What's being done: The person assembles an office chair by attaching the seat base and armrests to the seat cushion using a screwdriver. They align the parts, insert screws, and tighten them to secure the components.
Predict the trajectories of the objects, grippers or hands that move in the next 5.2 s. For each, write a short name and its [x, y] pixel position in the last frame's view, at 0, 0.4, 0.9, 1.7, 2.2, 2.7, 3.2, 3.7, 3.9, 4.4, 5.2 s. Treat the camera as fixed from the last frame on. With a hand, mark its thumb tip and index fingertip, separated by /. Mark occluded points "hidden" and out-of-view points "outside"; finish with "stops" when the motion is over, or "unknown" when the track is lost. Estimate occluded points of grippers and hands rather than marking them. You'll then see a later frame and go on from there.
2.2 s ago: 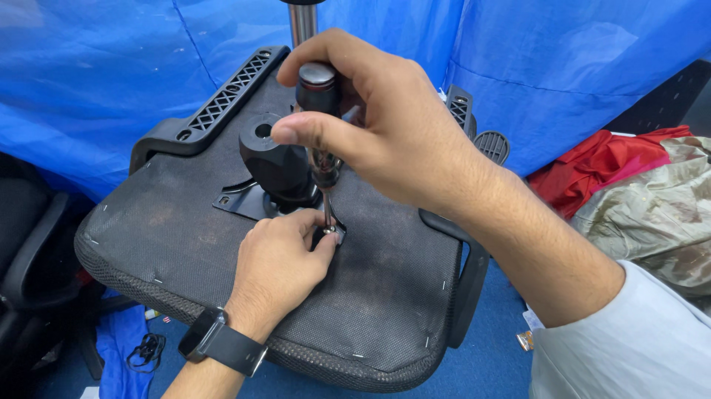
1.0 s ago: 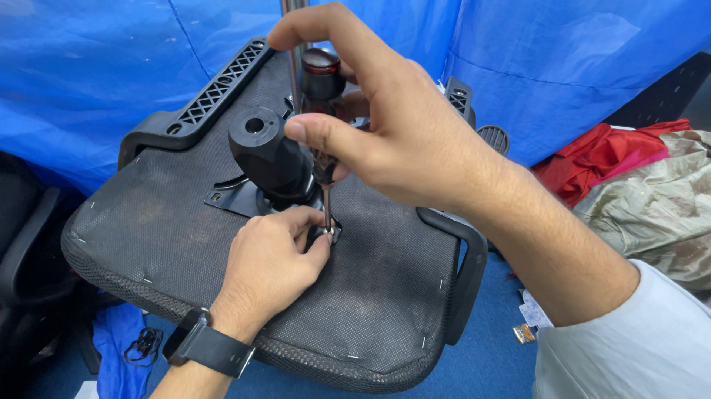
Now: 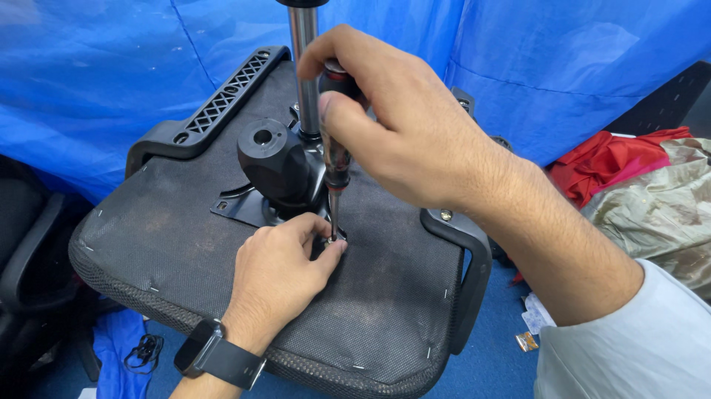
screwdriver with patterned black handle: [337, 155] [339, 154] [334, 162] [349, 160] [352, 157] [348, 166] [349, 170] [341, 173] [333, 167] [351, 159] [339, 147]
right hand: [325, 101]/[307, 66] [328, 101]/[326, 75] [315, 127]/[305, 86] [312, 128]/[346, 97] [347, 149]/[304, 90] [314, 145]/[359, 115] [309, 151]/[361, 115] [289, 148]/[352, 104] [322, 113]/[333, 109] [321, 104]/[352, 85] [374, 59]/[309, 84]

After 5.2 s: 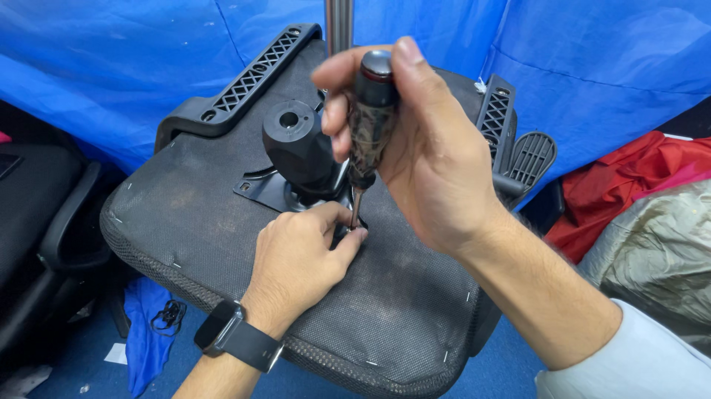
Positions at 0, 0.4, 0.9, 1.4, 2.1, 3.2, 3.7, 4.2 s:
screwdriver with patterned black handle: [367, 139] [361, 142] [364, 144] [365, 148] [366, 157] [362, 151] stops
right hand: [413, 41]/[338, 67] [389, 47]/[326, 69] [388, 43]/[319, 54] [384, 46]/[331, 67] [355, 80]/[360, 82] [385, 46]/[309, 90] [371, 64]/[320, 89] [375, 58]/[329, 86]

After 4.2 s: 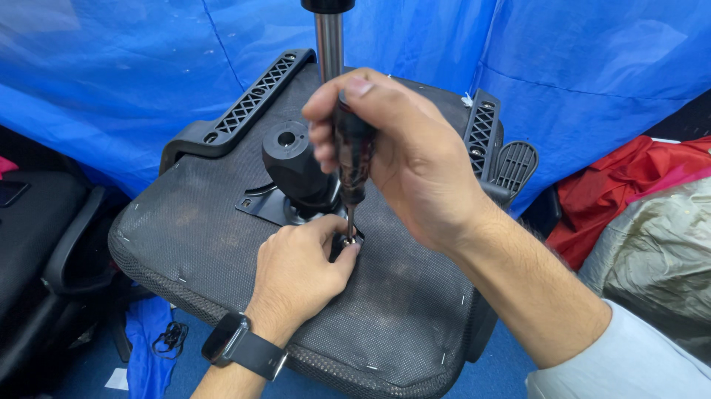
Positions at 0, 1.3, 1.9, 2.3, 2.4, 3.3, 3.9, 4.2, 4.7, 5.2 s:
screwdriver with patterned black handle: [353, 162] [349, 161] [354, 168] [358, 166] [359, 164] [359, 165] [349, 165] [352, 172] [345, 175] [337, 181]
right hand: [359, 80]/[320, 106] [355, 81]/[317, 106] [343, 104]/[345, 108] [372, 82]/[335, 112] [354, 83]/[358, 105] [378, 73]/[315, 106] [353, 89]/[309, 125] [335, 101]/[332, 111] [319, 116]/[331, 111] [309, 125]/[324, 117]

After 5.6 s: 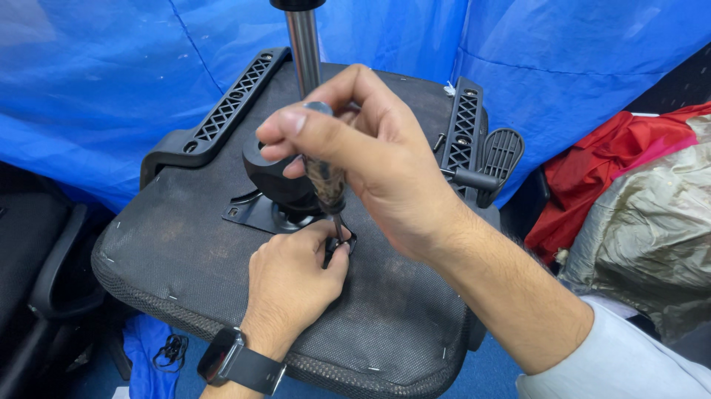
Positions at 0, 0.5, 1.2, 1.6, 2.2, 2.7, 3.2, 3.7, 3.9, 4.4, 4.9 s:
screwdriver with patterned black handle: [327, 180] [324, 185] [329, 176] [329, 175] [331, 172] [335, 170] [335, 171] [334, 171] [339, 173] [339, 171] [328, 188]
left hand: [347, 248]/[344, 232] [348, 248]/[345, 235] [346, 247]/[343, 235] [346, 247]/[344, 236] [349, 247]/[343, 236] [348, 246]/[342, 235] [347, 248]/[341, 237] [346, 248]/[338, 237] [346, 248]/[336, 240] stops
right hand: [304, 112]/[302, 112] [301, 128]/[304, 123] [324, 99]/[291, 129] [336, 95]/[296, 102] [320, 96]/[295, 122] [329, 107]/[311, 102] [330, 102]/[315, 110] [314, 118]/[306, 119] [287, 116]/[305, 92] [308, 126]/[329, 100] [297, 156]/[311, 139]

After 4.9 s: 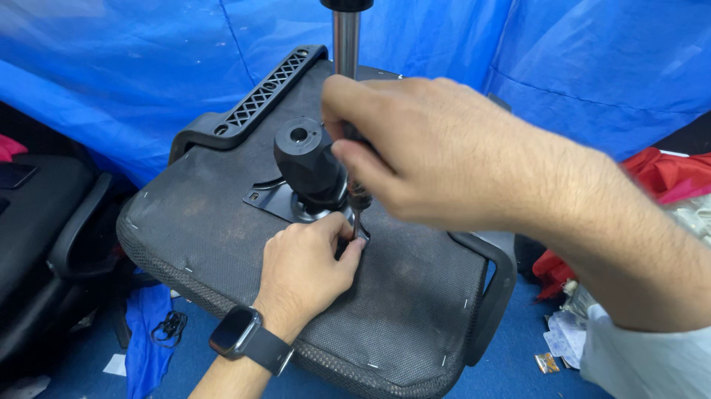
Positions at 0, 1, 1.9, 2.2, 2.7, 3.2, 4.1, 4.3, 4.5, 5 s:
screwdriver with patterned black handle: [358, 186] [363, 183] [363, 173] [347, 166] [352, 175] [361, 158] [365, 176] [355, 178] [358, 182] [382, 180]
left hand: [362, 241]/[346, 242] [366, 239]/[358, 237] [366, 240]/[358, 238] [365, 240]/[357, 238] [370, 238]/[360, 233] [370, 240]/[361, 233] [369, 251]/[362, 242] [367, 252]/[362, 243] [367, 256]/[362, 246] [364, 258]/[362, 248]
right hand: [333, 153]/[347, 137] [368, 77]/[370, 141] [330, 121]/[343, 111] [317, 100]/[305, 135] [322, 94]/[334, 163] [345, 63]/[332, 131] [362, 86]/[329, 102] [339, 86]/[317, 114] [331, 112]/[342, 132] [357, 138]/[387, 145]

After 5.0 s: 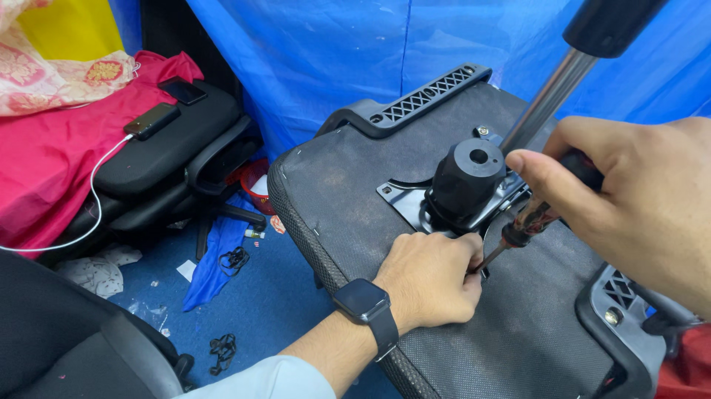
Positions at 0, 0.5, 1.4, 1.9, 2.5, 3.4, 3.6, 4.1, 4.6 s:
screwdriver with patterned black handle: [535, 216] [542, 234] [544, 224] [529, 225] [701, 248] [651, 274] [629, 273] [584, 315] [451, 247]
black office chair seat with base mechanism: [451, 235] [451, 235] [451, 235] [449, 233] [448, 230] [453, 221] [447, 217] [457, 208] [457, 208]
left hand: [470, 281]/[469, 271] [471, 284]/[470, 271] [470, 278]/[469, 266] [470, 273]/[463, 260] [474, 268]/[464, 262] [506, 256]/[491, 249] [501, 260]/[490, 256] [418, 191]/[446, 204] [431, 215]/[454, 208]
right hand: [532, 167]/[555, 185] [529, 188]/[551, 195] [542, 177]/[563, 183] [539, 175]/[543, 159] outside outside [701, 295]/[678, 312] [555, 319]/[553, 281] [418, 238]/[436, 220]

